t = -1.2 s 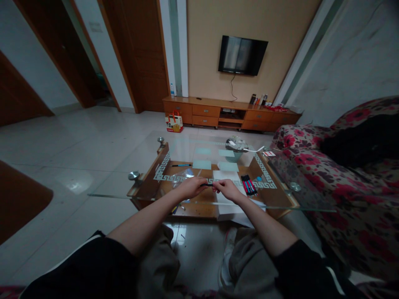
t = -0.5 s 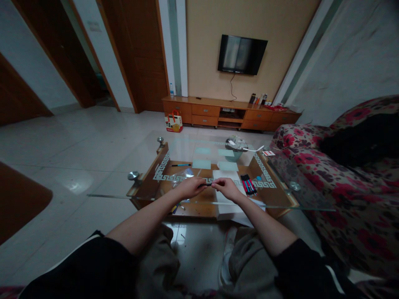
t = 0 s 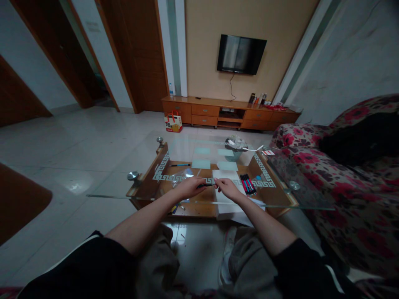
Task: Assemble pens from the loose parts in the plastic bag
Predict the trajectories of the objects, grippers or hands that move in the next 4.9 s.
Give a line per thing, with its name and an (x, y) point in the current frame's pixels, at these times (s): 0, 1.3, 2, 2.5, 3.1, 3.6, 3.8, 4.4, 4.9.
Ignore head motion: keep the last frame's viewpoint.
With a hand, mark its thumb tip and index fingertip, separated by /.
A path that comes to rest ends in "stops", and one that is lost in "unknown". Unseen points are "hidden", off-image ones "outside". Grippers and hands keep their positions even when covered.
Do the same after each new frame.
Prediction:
small pen tip cone: hidden (214, 183) (219, 179) (223, 182) (223, 184) (223, 184) (222, 183) hidden hidden
right hand: (215, 179)/(215, 189) (215, 179)/(215, 186) (221, 179)/(221, 180) (226, 184)/(222, 182) (225, 185)/(222, 183) (225, 185)/(223, 183) (223, 182)/(223, 178) (210, 184)/(212, 189) (210, 186)/(211, 188)

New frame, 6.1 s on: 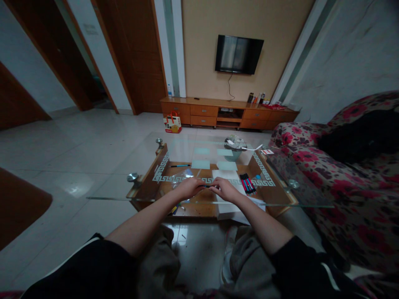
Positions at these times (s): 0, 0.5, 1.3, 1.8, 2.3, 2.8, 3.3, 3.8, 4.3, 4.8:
black pen end cap: hidden (216, 184) (228, 177) (225, 182) stops
right hand: (211, 189)/(210, 190) (212, 189)/(211, 187) (228, 179)/(227, 177) (228, 185)/(225, 183) (227, 185)/(226, 184) (229, 186)/(226, 178) (211, 182)/(212, 189) (211, 184)/(212, 191) (211, 185)/(212, 190) (211, 187)/(210, 187)

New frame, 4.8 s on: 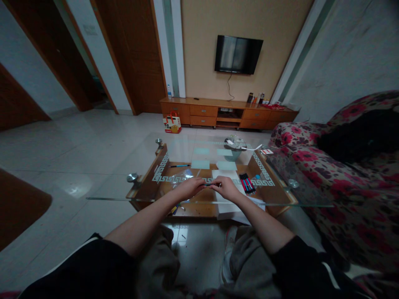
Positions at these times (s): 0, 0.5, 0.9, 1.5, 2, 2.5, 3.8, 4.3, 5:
black pen clicker piece: hidden hidden hidden hidden hidden (215, 179) (230, 173) (229, 182) (229, 182)
left hand: (206, 187)/(204, 188) (206, 188)/(206, 186) (206, 187)/(205, 187) (205, 187)/(205, 186) (205, 187)/(204, 186) (205, 186)/(209, 181) stops
right hand: (210, 187)/(210, 187) (211, 183)/(212, 189) (211, 185)/(212, 183) (212, 182)/(214, 188) (212, 184)/(213, 186) (212, 180)/(214, 180) (232, 172)/(232, 171) (230, 184)/(228, 181) (230, 185)/(227, 181)

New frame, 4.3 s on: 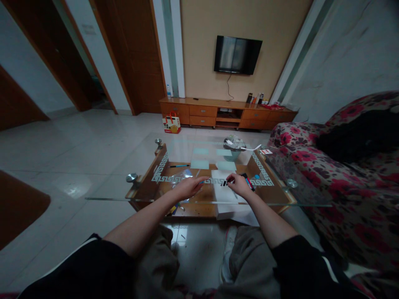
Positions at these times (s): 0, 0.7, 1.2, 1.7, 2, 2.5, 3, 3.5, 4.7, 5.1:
right hand: (229, 184)/(227, 181) (229, 185)/(227, 181) (234, 184)/(229, 176) (215, 176)/(216, 169) (213, 174)/(214, 172) (210, 180)/(205, 173) (217, 171)/(218, 171) (220, 180)/(218, 179) (221, 181)/(218, 181) (215, 178)/(213, 178)

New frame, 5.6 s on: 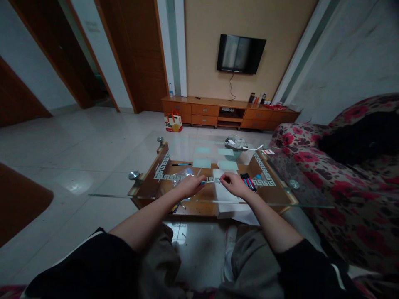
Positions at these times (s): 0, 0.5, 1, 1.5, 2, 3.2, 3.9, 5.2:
tiny pen spring: hidden hidden hidden hidden hidden (217, 188) (232, 171) (235, 179)
left hand: (205, 186)/(205, 181) (202, 186)/(203, 183) (202, 186)/(205, 184) (200, 186)/(205, 184) (207, 182)/(212, 183) (205, 179)/(211, 173) (209, 178)/(209, 175) (203, 180)/(204, 177)
right hand: (222, 181)/(221, 182) (230, 187)/(228, 188) (231, 189)/(229, 188) (225, 179)/(225, 180) (216, 179)/(213, 181) (214, 188)/(212, 178) (232, 166)/(233, 170) (237, 181)/(235, 181)

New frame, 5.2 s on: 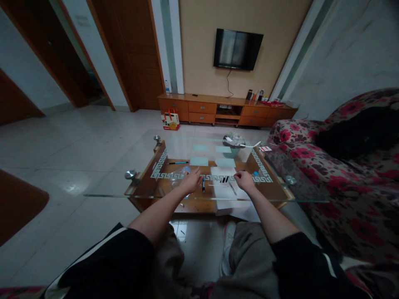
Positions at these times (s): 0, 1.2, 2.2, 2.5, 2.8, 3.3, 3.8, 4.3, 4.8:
blue pen barrel with black grip: (203, 184) (203, 184) (203, 184) (203, 184) (204, 180) (210, 177) (215, 178) stops
tiny pen spring: (234, 176) (233, 176) (231, 179) (231, 179) (236, 174) (223, 166) (217, 172) stops
left hand: (202, 177)/(203, 175) (199, 181)/(195, 170) (207, 185)/(205, 173) (207, 186)/(206, 176) (207, 186)/(205, 177) (213, 181)/(212, 172) (218, 184)/(216, 185) stops
right hand: (236, 178)/(234, 178) (235, 178)/(233, 177) (233, 181)/(231, 181) (232, 182)/(232, 182) (237, 176)/(235, 175) (224, 168)/(224, 167) (219, 172)/(218, 173) (219, 172)/(218, 172) (218, 173)/(215, 175)

